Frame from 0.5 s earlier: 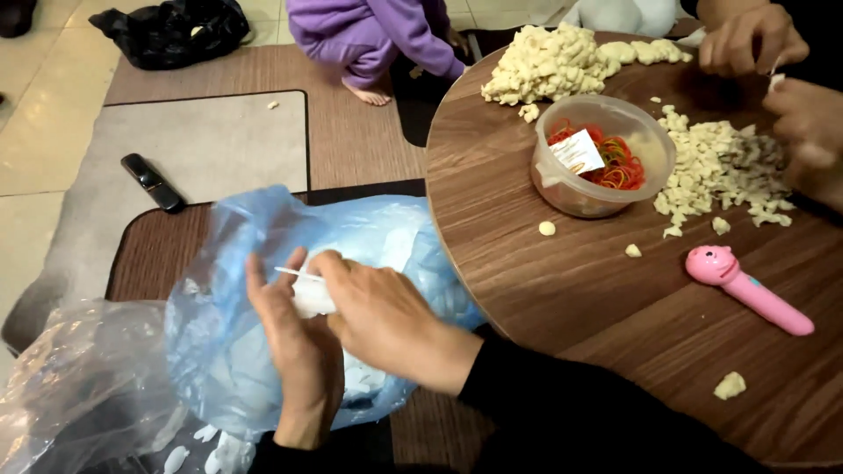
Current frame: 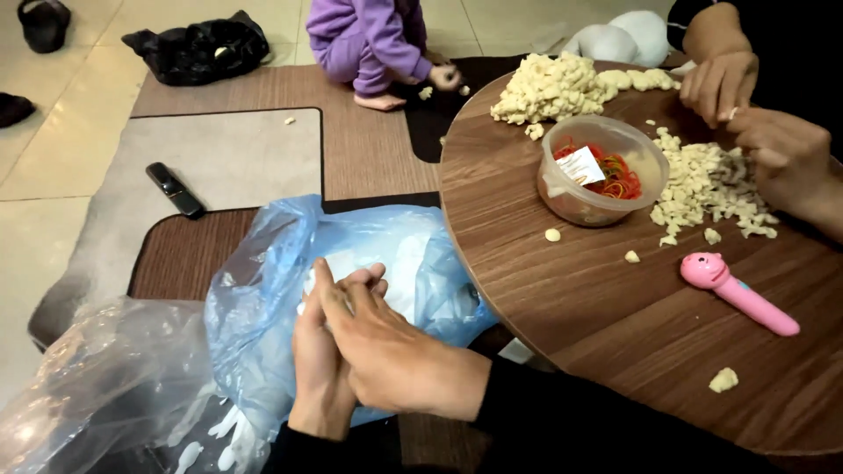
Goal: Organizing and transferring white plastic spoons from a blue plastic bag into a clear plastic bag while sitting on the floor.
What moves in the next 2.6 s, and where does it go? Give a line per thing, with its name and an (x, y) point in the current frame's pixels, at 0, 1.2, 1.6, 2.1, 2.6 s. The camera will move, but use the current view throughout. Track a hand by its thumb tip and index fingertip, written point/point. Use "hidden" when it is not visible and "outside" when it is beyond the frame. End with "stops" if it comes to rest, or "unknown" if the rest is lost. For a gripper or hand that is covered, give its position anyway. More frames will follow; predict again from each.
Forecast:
bunch of white plastic spoons: (329, 292) (348, 286) (346, 299) (369, 315) (387, 299)
left hand: (319, 275)/(365, 277) (353, 296)/(355, 273) (360, 260)/(353, 237) (357, 265)/(369, 270) (343, 259)/(376, 251)
right hand: (357, 355)/(325, 266) outside (421, 303)/(414, 256) (372, 309)/(358, 330) (379, 302)/(370, 306)

